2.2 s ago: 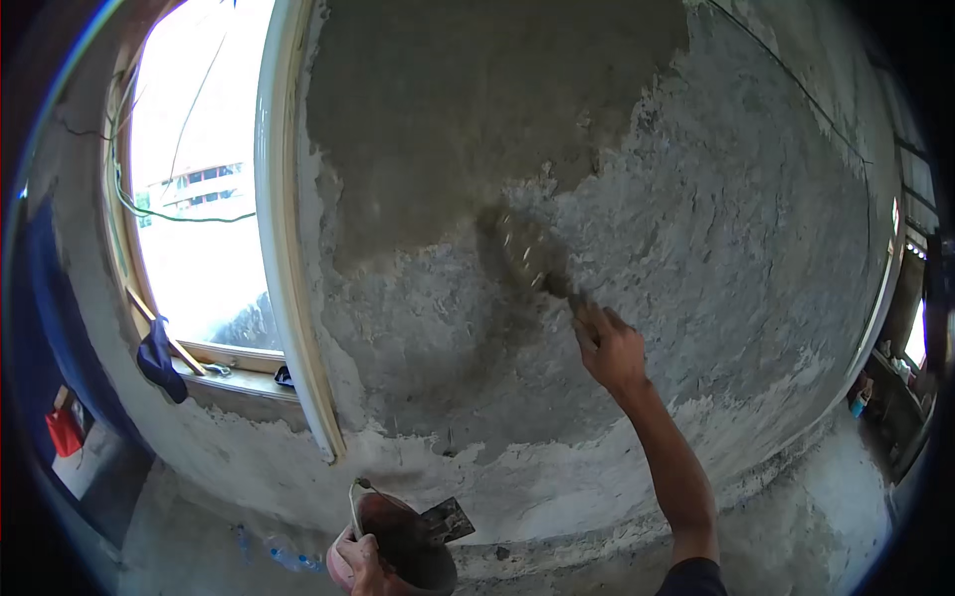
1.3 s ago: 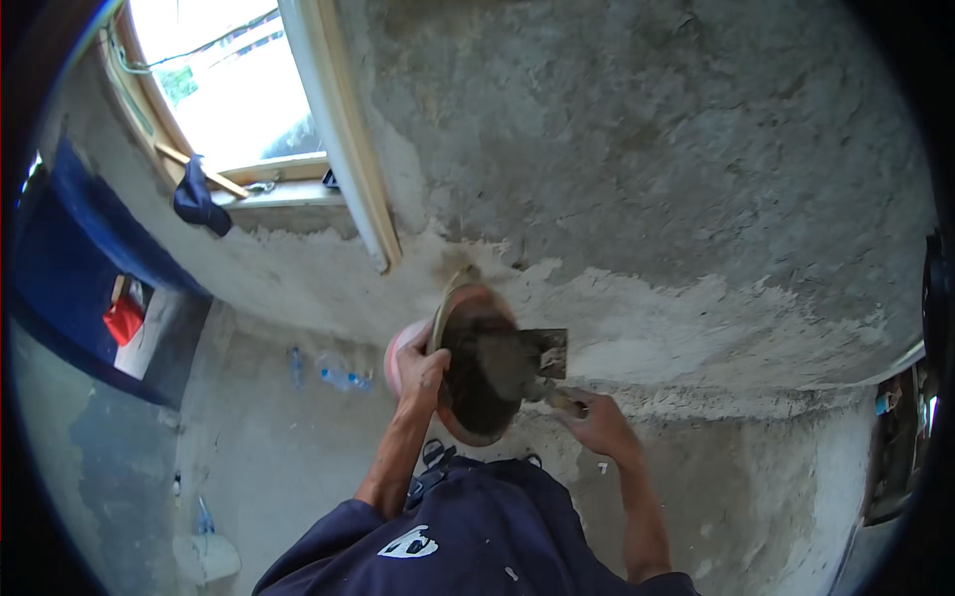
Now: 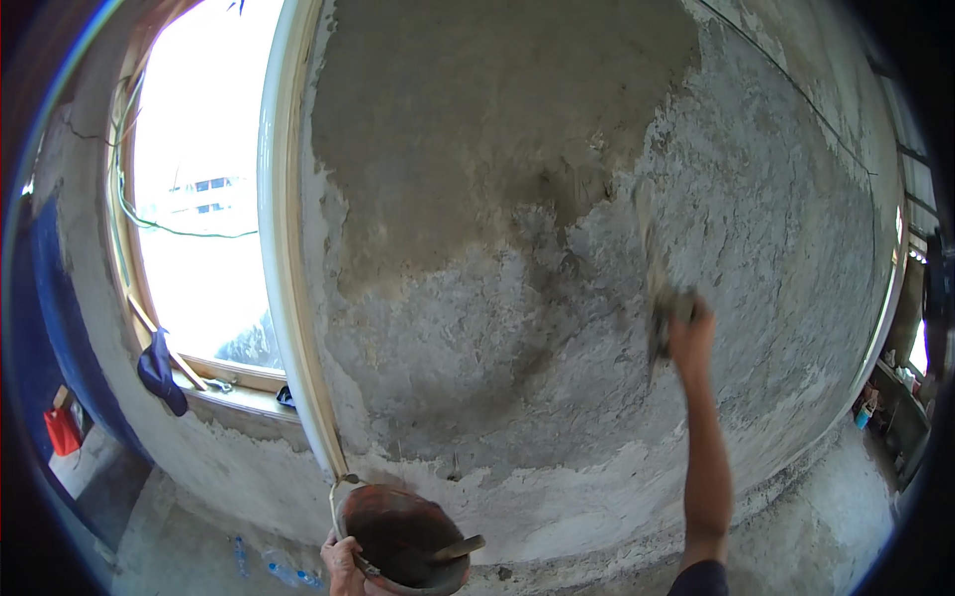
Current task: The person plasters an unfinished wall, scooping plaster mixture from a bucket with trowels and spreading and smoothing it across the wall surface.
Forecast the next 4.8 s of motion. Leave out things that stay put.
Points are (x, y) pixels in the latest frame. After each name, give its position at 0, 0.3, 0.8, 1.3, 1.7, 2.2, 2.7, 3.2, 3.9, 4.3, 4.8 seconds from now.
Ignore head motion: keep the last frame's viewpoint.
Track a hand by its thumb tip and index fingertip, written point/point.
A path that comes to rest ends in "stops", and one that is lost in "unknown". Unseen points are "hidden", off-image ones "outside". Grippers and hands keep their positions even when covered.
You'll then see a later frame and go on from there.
pink plaster bucket: (403, 539) (375, 543) (381, 540) (391, 549) (386, 560) (361, 545) (407, 546) (410, 559) (407, 548) (413, 557) (407, 552)
pointed trowel with wooden handle: (443, 554) (411, 561) (419, 552) (427, 557) (422, 573) (396, 566) (429, 564) (431, 580) (419, 569) (415, 589) (438, 580)
rectangular finishing trowel: (655, 283) (592, 144) (608, 177) (625, 302) (637, 157) (487, 338) (474, 536) (463, 534) (471, 535) (470, 542) (463, 535)
left hand: (356, 546)/(351, 524) (332, 550)/(327, 528) (334, 545)/(329, 523) (350, 566)/(340, 544) (342, 567)/(332, 545) (326, 543)/(323, 529) (371, 544)/(370, 515) (370, 560)/(371, 531) (387, 558)/(387, 524) (387, 564)/(384, 528) (363, 568)/(358, 535)
right hand: (672, 308)/(684, 291) (644, 168)/(644, 146) (673, 195)/(671, 174) (676, 302)/(670, 283) (668, 169)/(676, 162) (537, 355)/(541, 342) (462, 551)/(461, 532) (462, 595)/(460, 584) (443, 563)/(441, 561) (421, 583)/(426, 587) (450, 581)/(455, 590)

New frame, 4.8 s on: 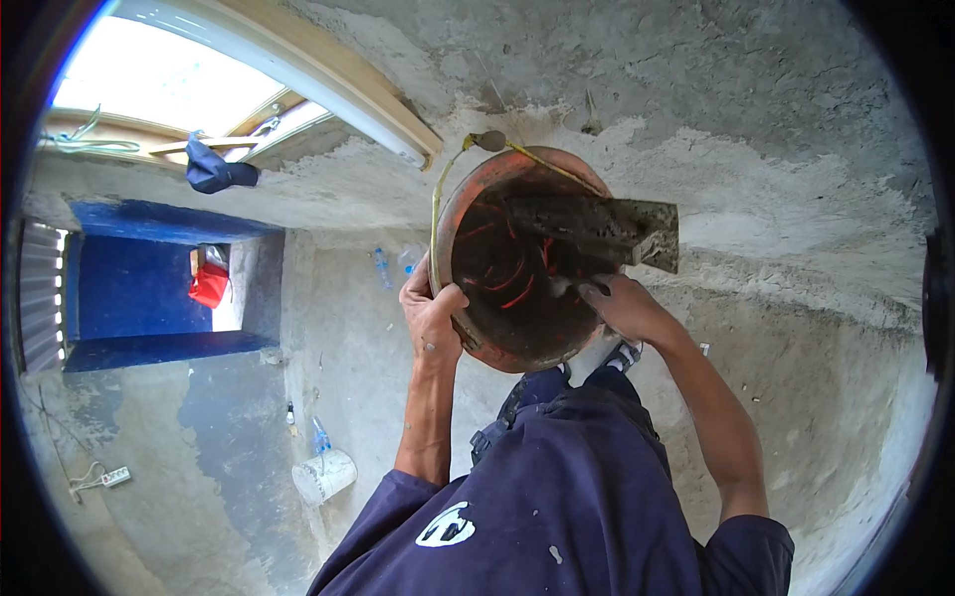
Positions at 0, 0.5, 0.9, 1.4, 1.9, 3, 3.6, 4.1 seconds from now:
pink plaster bucket: (522, 259) (531, 249) (523, 253) (534, 254) (541, 245) (515, 231) (463, 278) (466, 282)
pointed trowel with wooden handle: (567, 291) (560, 290) (534, 300) (537, 269) (562, 285) (549, 244) hidden hidden
rectangular finishing trowel: (603, 231) (625, 237) (608, 239) (631, 260) (627, 252) (627, 221) (530, 269) (530, 266)
left hand: (460, 296)/(453, 243) (468, 296)/(462, 236) (466, 295)/(466, 245) (463, 303)/(462, 246) (496, 294)/(497, 223) (462, 273)/(447, 222) (447, 272)/(431, 234) (438, 277)/(427, 247)
right hand: (581, 295)/(587, 304) (565, 295)/(570, 291) (544, 306)/(545, 303) (562, 272)/(543, 294) (570, 275)/(569, 294) (581, 259)/(549, 277) unknown

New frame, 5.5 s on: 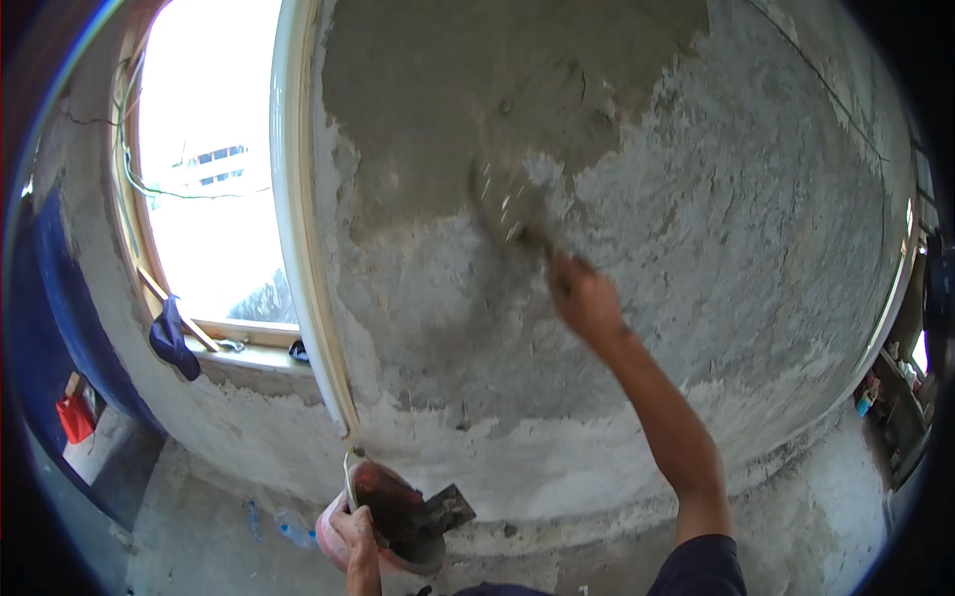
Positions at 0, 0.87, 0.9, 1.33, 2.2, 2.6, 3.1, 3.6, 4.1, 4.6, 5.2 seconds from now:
pink plaster bucket: (382, 520) (432, 510) (435, 510) (407, 494) (394, 492) (403, 502) (393, 495) (395, 499) (405, 502) (391, 502) (388, 506)
pointed trowel with wooden handle: (522, 223) (445, 510) (448, 511) (447, 515) (430, 510) (439, 522) (426, 515) (427, 518) (438, 522) (422, 524) (418, 525)
rectangular finishing trowel: (436, 517) (511, 505) (514, 505) (539, 405) (530, 150) (531, 112) (568, 225) (513, 158) (499, 147) (570, 185) (522, 159)
left hand: (368, 518)/(361, 491) (392, 510)/(391, 479) (394, 511)/(393, 479) (358, 503)/(353, 478) (356, 499)/(350, 475) (360, 509)/(355, 484) (354, 501)/(349, 476) (355, 510)/(351, 484) (366, 505)/(363, 481) (353, 506)/(348, 480) (348, 511)/(345, 487)
right hand: (554, 279)/(556, 247) (463, 527)/(463, 507) (466, 528)/(466, 508) (571, 401)/(592, 402) (574, 131)/(593, 136) (587, 99)/(598, 102) (620, 216)/(625, 220) (558, 137)/(579, 145) (553, 137)/(567, 149) (615, 196)/(626, 201) (574, 154)/(586, 165)

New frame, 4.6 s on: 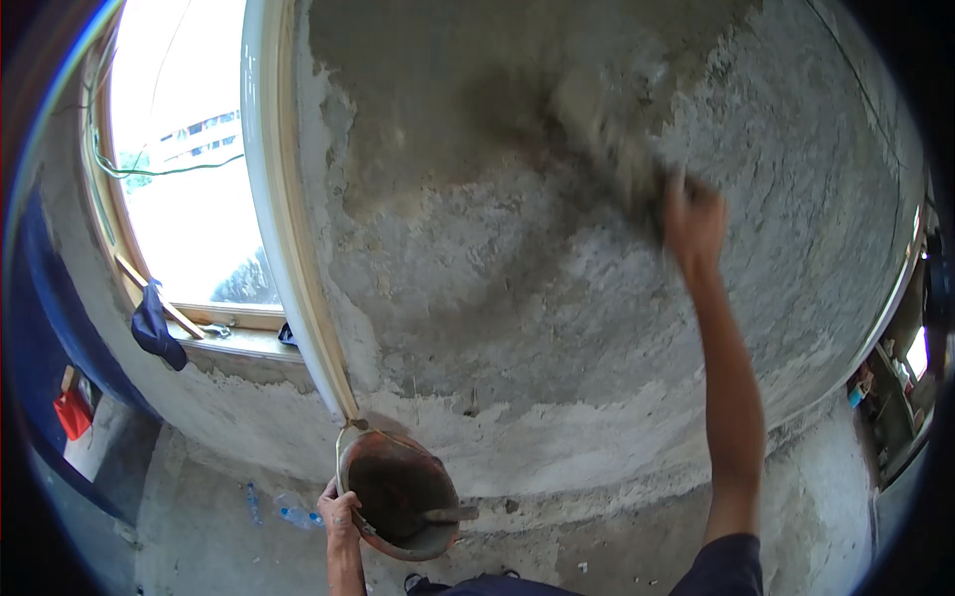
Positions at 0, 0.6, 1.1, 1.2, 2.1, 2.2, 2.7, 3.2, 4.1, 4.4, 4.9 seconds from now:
pink plaster bucket: (397, 495) (394, 499) (388, 499) (388, 502) (376, 509) (377, 510) (380, 505) (379, 510) (389, 499) stops
pointed trowel with wooden handle: (431, 517) (427, 519) (421, 517) (422, 521) (411, 528) (410, 531) (412, 527) (412, 531) (422, 520) stops
rectangular finishing trowel: (615, 152) (561, 116) (594, 174) (576, 111) (558, 119) (545, 94) (597, 258) (587, 73) (555, 226) (649, 166) (530, 109)
left hand: (357, 501)/(351, 473) (352, 507)/(347, 480) (343, 506)/(337, 478) (344, 510)/(338, 482) (335, 519)/(328, 490) (337, 518)/(330, 491) (335, 514)/(329, 486) (339, 516)/(334, 490) (347, 499)/(341, 470) (341, 510)/(336, 483) (344, 502)/(341, 475)
right hand: (670, 171)/(674, 176) (626, 116)/(636, 131) (654, 180)/(660, 174) (646, 104)/(657, 97) (627, 108)/(643, 111) (608, 94)/(630, 97) (643, 258)/(653, 268) (642, 74)/(657, 84) (586, 264)/(621, 238) (649, 191)/(671, 207) (542, 137)/(574, 146)

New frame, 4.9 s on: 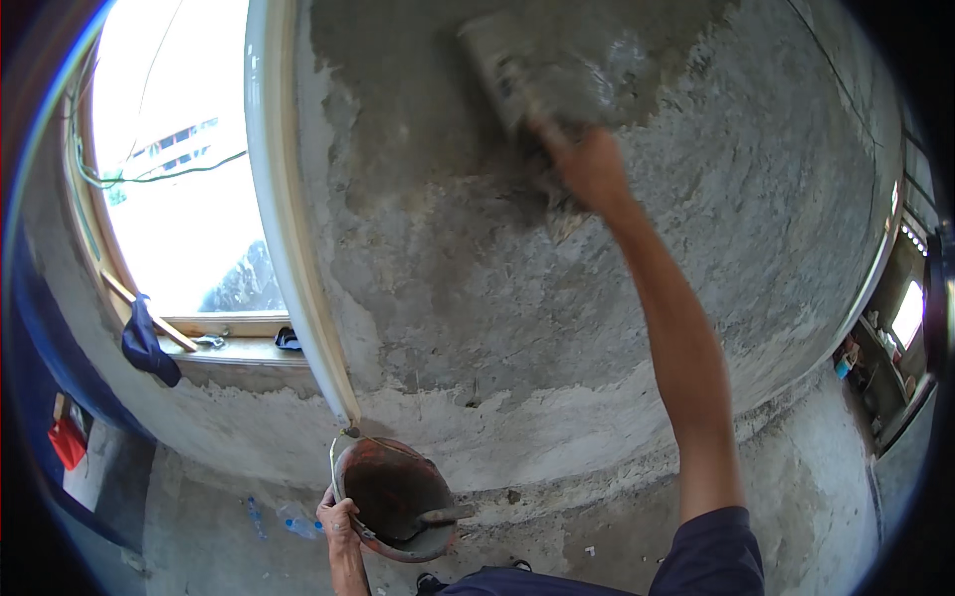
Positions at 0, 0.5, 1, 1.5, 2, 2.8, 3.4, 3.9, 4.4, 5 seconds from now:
pink plaster bucket: (394, 499) (406, 493) (412, 489) (413, 494) (442, 476) (460, 498) (436, 496) (406, 498) (405, 498) (399, 485)
pointed trowel with wooden handle: (427, 519) (444, 512) (450, 507) (448, 513) (478, 492) (497, 506) (470, 511) (442, 520) (439, 518) (432, 505)
rectangular finishing trowel: (519, 104) (549, 95) (552, 80) (594, 53) (688, 228) (671, 150) (638, 169) (651, 449) (570, 15) (579, 129)
left hand: (353, 506)/(347, 480) (364, 503)/(356, 474) (370, 498)/(361, 471) (377, 507)/(366, 478) (401, 493)/(391, 467) (423, 517)/(408, 491) (396, 511)/(385, 485) (368, 507)/(360, 481) (364, 506)/(355, 478) (361, 498)/(353, 469)
right hand: (533, 131)/(560, 138) (569, 112)/(593, 113) (568, 87)/(595, 96) (655, 57)/(663, 40) (707, 207)/(710, 199) (702, 150)/(714, 147) (656, 184)/(680, 180) (660, 454)/(651, 463) (638, 7)/(657, 33) (639, 102)/(652, 124)

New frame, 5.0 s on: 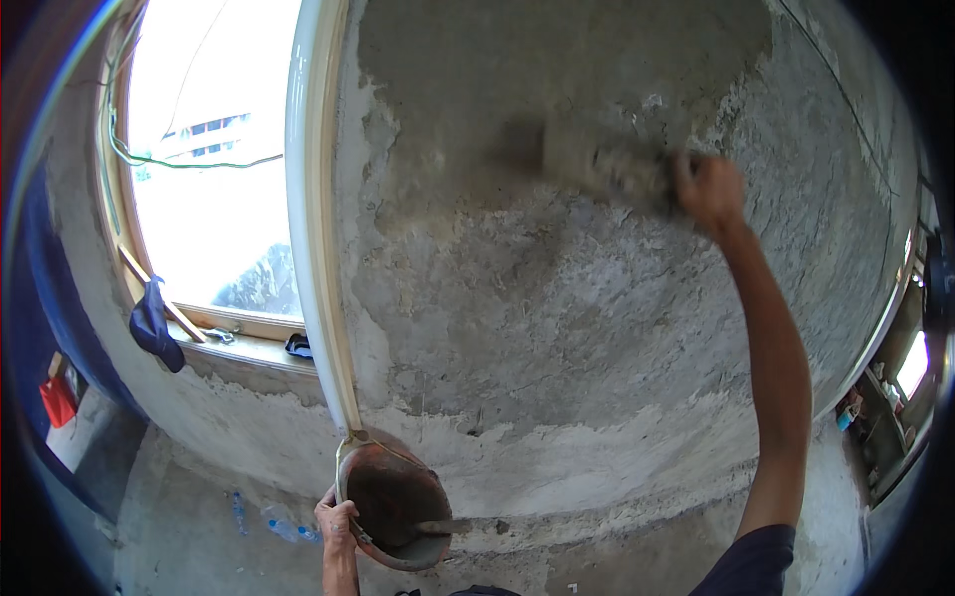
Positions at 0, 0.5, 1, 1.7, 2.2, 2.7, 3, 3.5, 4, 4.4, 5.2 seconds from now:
pink plaster bucket: (394, 505) (403, 511) (391, 489) (412, 477) (427, 467) (422, 463) (426, 468) (433, 476) (431, 495) (457, 501) (453, 512)
pointed trowel with wooden handle: (425, 529) (438, 541) hidden hidden hidden hidden hidden hidden hidden hidden (494, 534)
rectangular finishing trowel: (615, 171) (599, 301) (693, 64) outside outside outside outside (480, 55) (581, 244) (770, 209) (722, 269)
right hand: (676, 149)/(687, 171) (642, 280)/(652, 304) (696, 54)/(728, 80) outside/(705, 10) outside outside outside (503, 76)/(524, 46) (579, 270)/(601, 252) (772, 221)/(773, 222) (725, 292)/(732, 285)

